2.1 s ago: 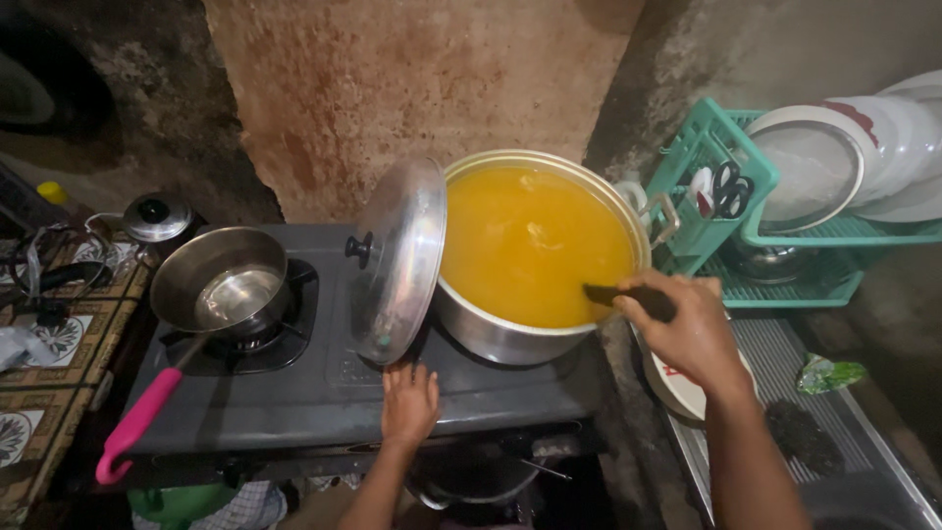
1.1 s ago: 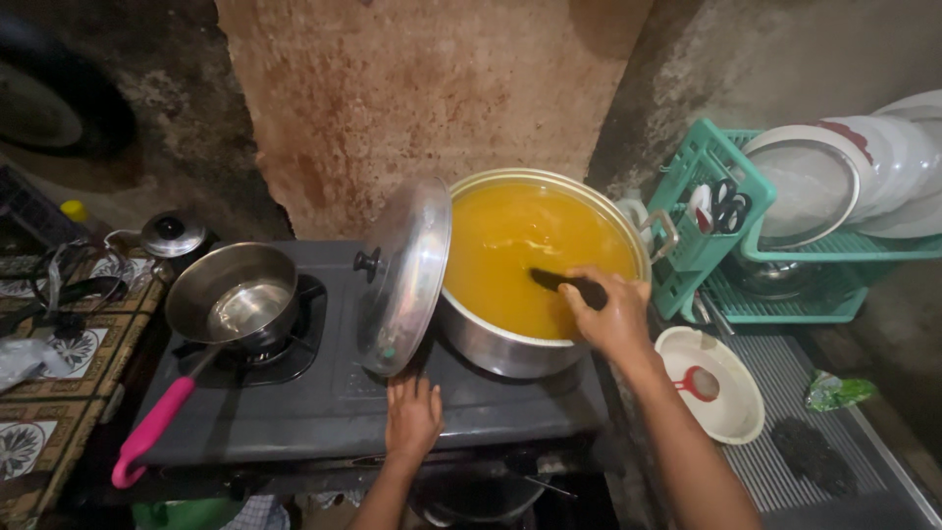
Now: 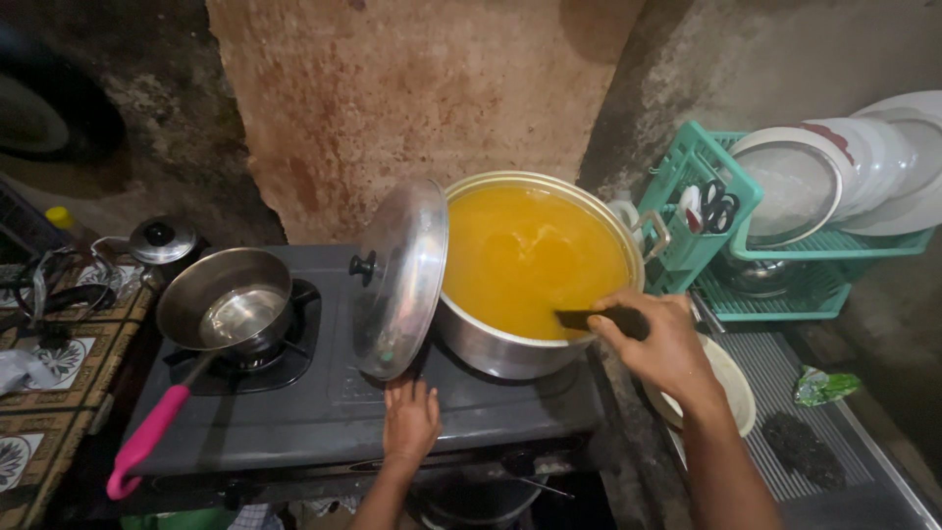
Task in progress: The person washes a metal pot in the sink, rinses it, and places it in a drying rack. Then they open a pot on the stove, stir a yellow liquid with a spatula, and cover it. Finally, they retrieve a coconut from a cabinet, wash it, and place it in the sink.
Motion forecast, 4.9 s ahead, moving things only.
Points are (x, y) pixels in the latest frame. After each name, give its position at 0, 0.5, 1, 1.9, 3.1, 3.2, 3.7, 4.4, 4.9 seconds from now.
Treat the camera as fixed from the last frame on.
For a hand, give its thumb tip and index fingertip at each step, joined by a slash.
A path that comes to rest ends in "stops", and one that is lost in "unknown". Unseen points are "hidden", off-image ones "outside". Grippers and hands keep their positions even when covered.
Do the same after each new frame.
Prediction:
black spatula: (595, 319) (536, 308) (548, 275) (638, 303) (574, 274) (587, 273) (643, 299) (557, 319) (560, 285)
right hand: (595, 323)/(601, 307) (542, 313)/(546, 297) (551, 277)/(560, 265) (639, 302)/(644, 286) (574, 278)/(582, 265) (589, 279)/(596, 265) (648, 305)/(651, 286) (560, 325)/(560, 308) (562, 294)/(567, 278)

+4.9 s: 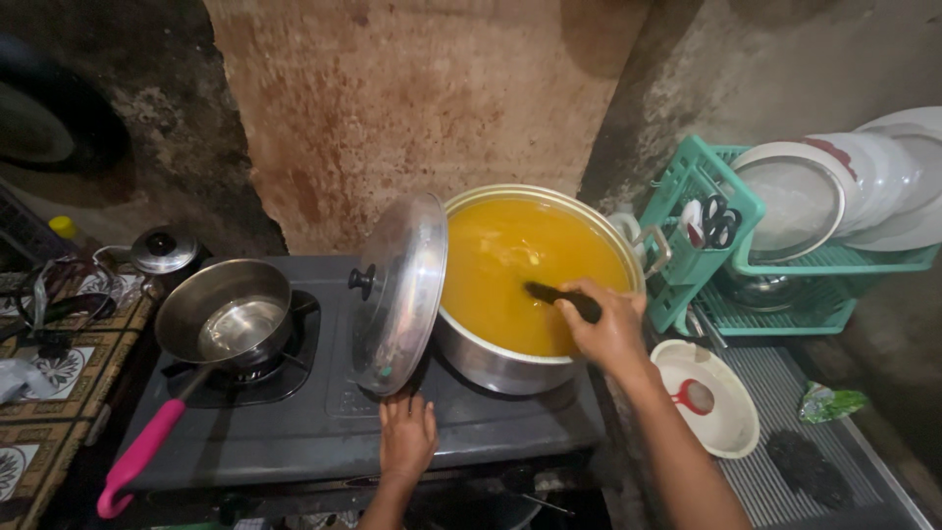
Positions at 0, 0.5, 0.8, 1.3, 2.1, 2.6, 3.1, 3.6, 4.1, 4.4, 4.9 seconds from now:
black spatula: (558, 297) (625, 293) (639, 306) (588, 325) (595, 288) (641, 309) (599, 331) (543, 305) (601, 288) (635, 304) (610, 325)
right hand: (560, 307)/(565, 290) (627, 301)/(631, 281) (644, 308)/(645, 291) (602, 323)/(596, 314) (594, 294)/(601, 279) (643, 315)/(646, 302) (610, 329)/(607, 317) (550, 310)/(556, 294) (602, 294)/(611, 278) (634, 310)/(639, 295) (621, 323)/(618, 309)

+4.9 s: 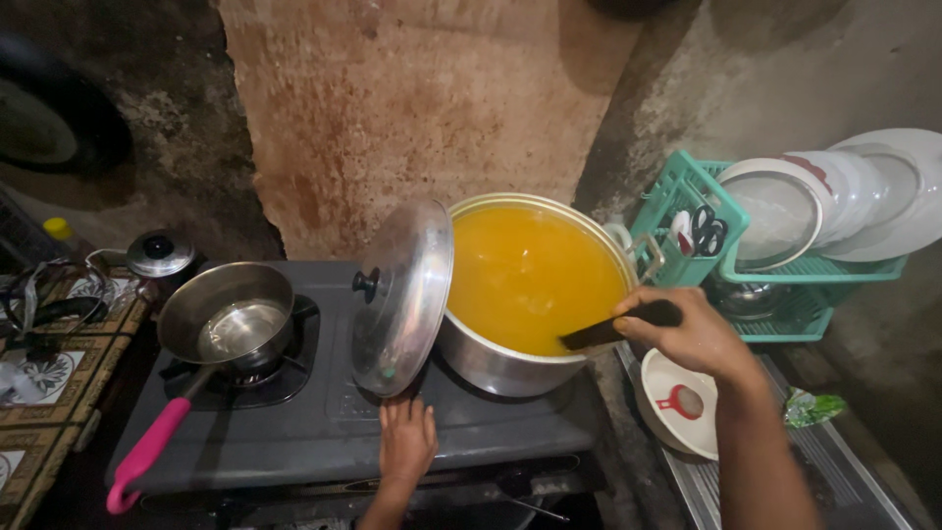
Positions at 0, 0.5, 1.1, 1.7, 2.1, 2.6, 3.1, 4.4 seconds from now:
black spatula: (611, 328) (547, 317) (599, 299) (614, 332) (554, 332) (555, 305) (618, 313) (558, 293)
right hand: (622, 325)/(618, 313) (552, 325)/(558, 309) (599, 306)/(607, 291) (618, 333)/(619, 320) (565, 332)/(565, 321) (556, 313)/(564, 300) (620, 321)/(622, 307) (562, 298)/(568, 288)

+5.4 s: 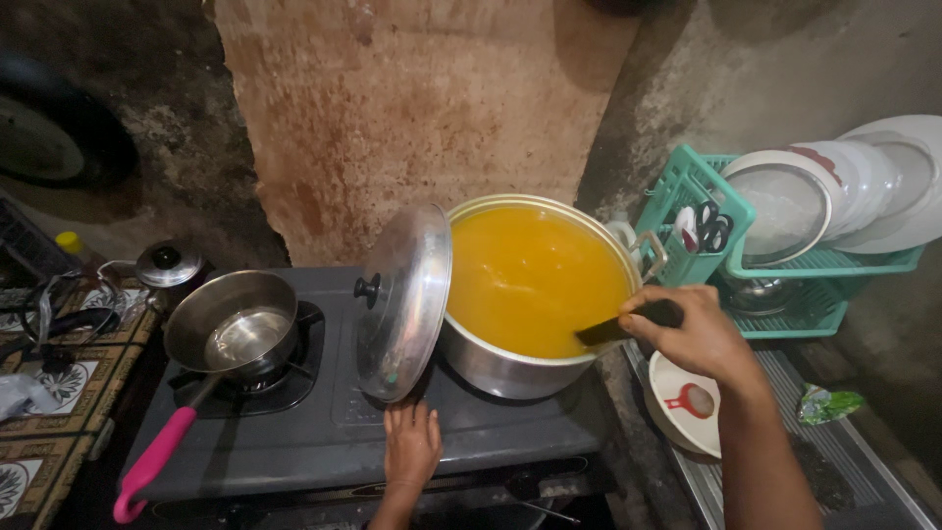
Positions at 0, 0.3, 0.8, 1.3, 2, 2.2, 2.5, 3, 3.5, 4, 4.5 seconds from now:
black spatula: (621, 325) (582, 332) (564, 306) (630, 307) (611, 329) (566, 323) (553, 302) (607, 308) (617, 335) (548, 325) (574, 292)
right hand: (627, 326)/(628, 312) (592, 327)/(589, 319) (571, 312)/(579, 300) (632, 315)/(637, 300) (623, 321)/(618, 313) (579, 321)/(579, 310) (559, 305)/(566, 292) (609, 318)/(615, 302) (622, 336)/(623, 323) (557, 325)/(559, 311) (577, 296)/(584, 283)

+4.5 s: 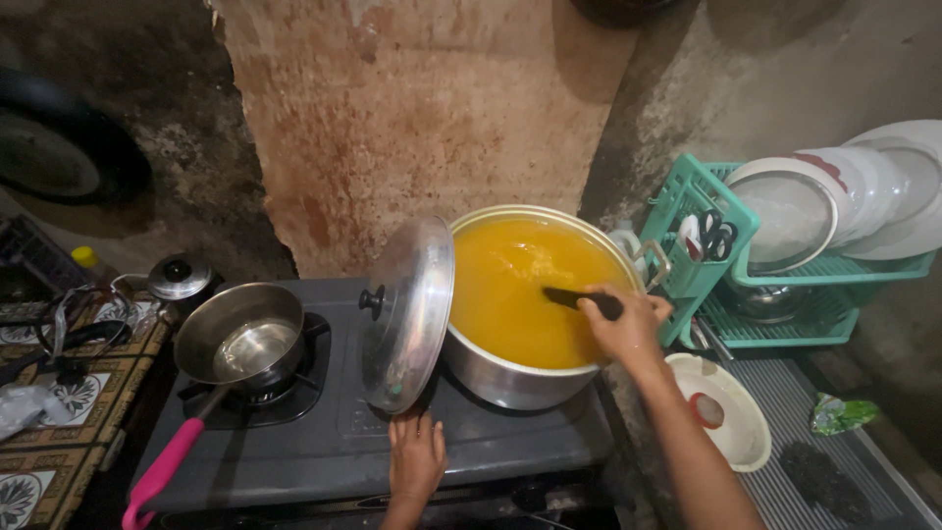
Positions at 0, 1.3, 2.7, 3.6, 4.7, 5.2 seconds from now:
black spatula: (578, 300) (584, 339) (624, 340) (580, 321) (583, 346) (555, 307)
right hand: (581, 304)/(588, 291) (590, 336)/(589, 325) (623, 353)/(625, 334) (581, 330)/(586, 314) (590, 340)/(589, 332) (558, 310)/(565, 299)

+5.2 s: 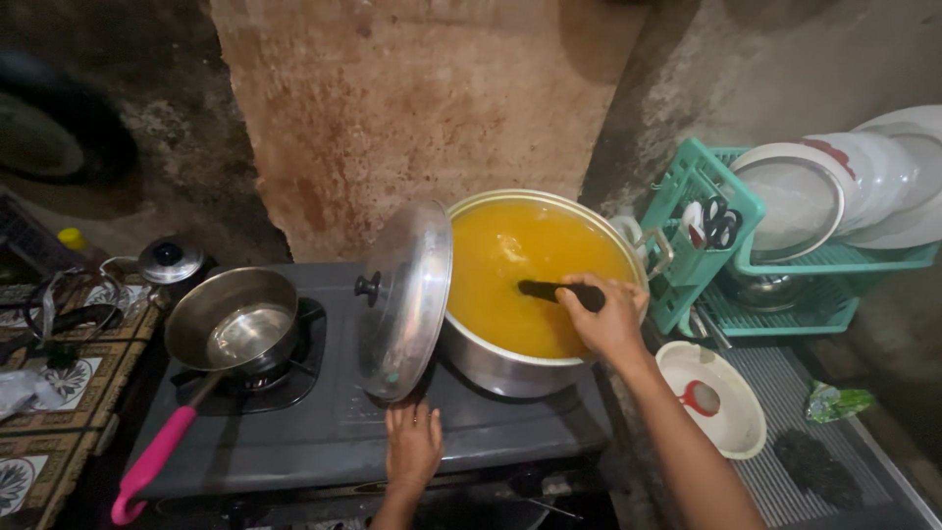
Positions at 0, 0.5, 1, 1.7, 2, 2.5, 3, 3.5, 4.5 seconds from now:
black spatula: (556, 291) (618, 300) (632, 328) (552, 314) (586, 297) (636, 311) (615, 327) (546, 300) (644, 316)
right hand: (559, 295)/(567, 283) (618, 305)/(626, 290) (633, 334)/(635, 320) (557, 321)/(562, 305) (588, 301)/(596, 287) (636, 320)/(641, 303) (624, 323)/(620, 314) (553, 307)/(558, 291) (648, 315)/(649, 303)

